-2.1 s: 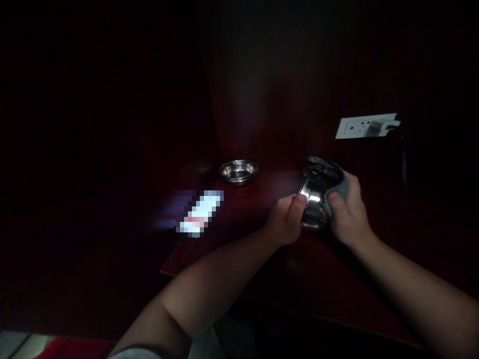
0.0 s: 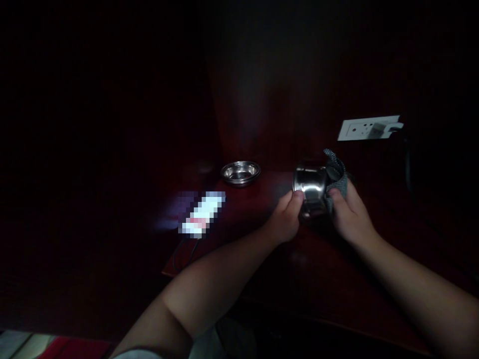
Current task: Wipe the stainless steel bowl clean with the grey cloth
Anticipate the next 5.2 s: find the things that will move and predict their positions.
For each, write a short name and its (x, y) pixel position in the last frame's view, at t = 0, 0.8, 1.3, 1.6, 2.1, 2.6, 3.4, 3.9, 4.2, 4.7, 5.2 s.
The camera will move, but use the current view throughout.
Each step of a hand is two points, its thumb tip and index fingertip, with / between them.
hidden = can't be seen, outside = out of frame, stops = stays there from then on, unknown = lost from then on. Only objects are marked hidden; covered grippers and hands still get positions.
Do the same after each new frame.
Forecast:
stainless steel bowl: (311, 192) (311, 196) (309, 197) (311, 198) (297, 194) (305, 196) (300, 189) (298, 186) (295, 189) (295, 184) (284, 171)
grey cloth: (336, 182) (323, 189) (319, 197) (317, 195) (298, 184) (308, 184) (299, 176) (298, 174) (295, 181) (296, 176) (304, 174)
left hand: (301, 190)/(317, 195) (305, 199)/(309, 217) (316, 206)/(313, 217) (320, 213)/(316, 219) (300, 194)/(308, 200) (308, 198)/(313, 206) (302, 196)/(310, 202) (297, 186)/(309, 184) (292, 183)/(302, 180) (300, 188)/(299, 178) (304, 196)/(301, 184)
right hand: (330, 189)/(327, 174) (314, 205)/(314, 177) (325, 200)/(312, 180) (323, 191)/(312, 182) (302, 182)/(295, 172) (311, 187)/(303, 172) (301, 194)/(296, 169) (299, 192)/(290, 175) (300, 197)/(288, 179) (310, 192)/(311, 172) (307, 190)/(301, 180)

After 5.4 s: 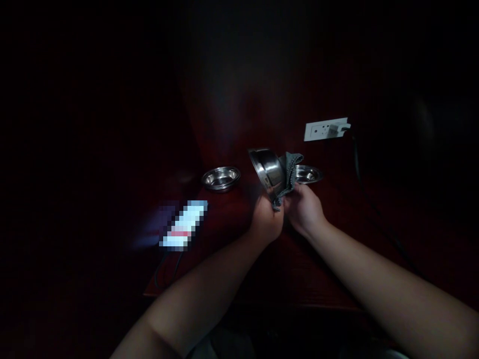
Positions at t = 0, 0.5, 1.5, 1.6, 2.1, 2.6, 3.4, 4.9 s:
stainless steel bowl: (267, 172) (284, 182) (273, 182) (272, 183) (268, 186) (268, 186) (272, 191) (273, 190)
grey cloth: (290, 174) (304, 178) (293, 177) (293, 178) (281, 182) (282, 183) (284, 187) (283, 181)
left hand: (282, 199)/(286, 187) (299, 211)/(300, 190) (253, 186)/(267, 194) (249, 184)/(262, 195) (241, 180)/(256, 176) (241, 179)/(256, 177) (245, 179)/(257, 180) (248, 183)/(251, 178)
right hand: (289, 182)/(277, 180) (303, 178)/(294, 182) (307, 185)/(307, 162) (303, 186)/(304, 161) (289, 188)/(292, 164) (290, 189)/(293, 163) (292, 186)/(290, 167) (292, 183)/(295, 167)

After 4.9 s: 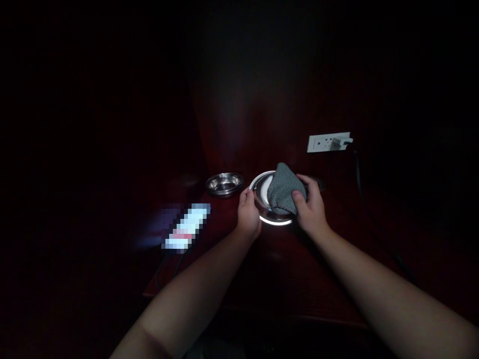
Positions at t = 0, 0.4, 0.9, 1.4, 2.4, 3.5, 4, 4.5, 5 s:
left hand: (251, 190)/(254, 185) (251, 189)/(257, 190) (251, 190)/(256, 190) (255, 190)/(259, 189) (260, 189)/(264, 188) (258, 189)/(263, 188) (264, 190)/(266, 185) (260, 189)/(265, 188) (260, 188)/(265, 188)

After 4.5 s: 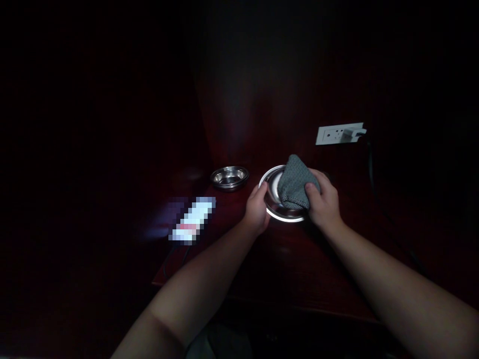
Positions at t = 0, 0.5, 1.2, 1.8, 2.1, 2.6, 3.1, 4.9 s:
left hand: (266, 182)/(271, 181) (266, 182)/(271, 181) (266, 183)/(272, 182) (266, 184)/(272, 183) (266, 184)/(271, 183) (265, 184)/(272, 183) (267, 184)/(272, 185) (250, 185)/(255, 174)

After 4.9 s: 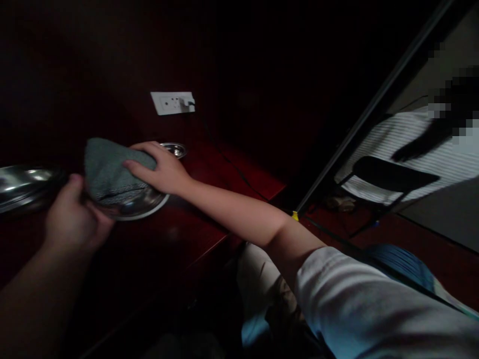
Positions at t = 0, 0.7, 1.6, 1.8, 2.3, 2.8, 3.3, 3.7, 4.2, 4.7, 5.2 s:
stainless steel bowl: (132, 189) (136, 188) (132, 193) (130, 190) (135, 190) (136, 200) (128, 184) (132, 185) (129, 192) (129, 187) (132, 184)
grey cloth: (115, 171) (139, 168) (136, 173) (137, 170) (136, 171) (134, 180) (142, 164) (138, 170) (130, 178) (136, 171) (140, 168)
left hand: (47, 195)/(50, 174) (91, 183)/(111, 172) (96, 184)/(105, 174) (97, 189)/(104, 171) (100, 185)/(109, 177) (98, 190)/(109, 181) (98, 191)/(92, 165) (101, 187)/(108, 180) (90, 186)/(106, 177) (96, 190)/(105, 171) (119, 190)/(114, 176)
right hand: (120, 159)/(125, 153) (143, 164)/(144, 161) (140, 168)/(141, 164) (143, 165)/(144, 161) (143, 166)/(142, 162) (138, 174)/(136, 169) (146, 161)/(146, 155) (141, 165)/(140, 157) (133, 172)/(129, 162) (142, 165)/(136, 158) (144, 165)/(141, 157)

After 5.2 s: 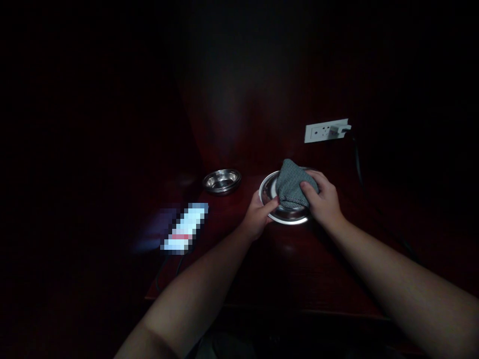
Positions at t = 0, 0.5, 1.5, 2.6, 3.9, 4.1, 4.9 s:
left hand: (281, 200)/(274, 187) (279, 200)/(270, 188) (272, 198)/(266, 186) (271, 191)/(269, 187) (281, 204)/(259, 182) (280, 207)/(261, 183) (276, 208)/(261, 182)

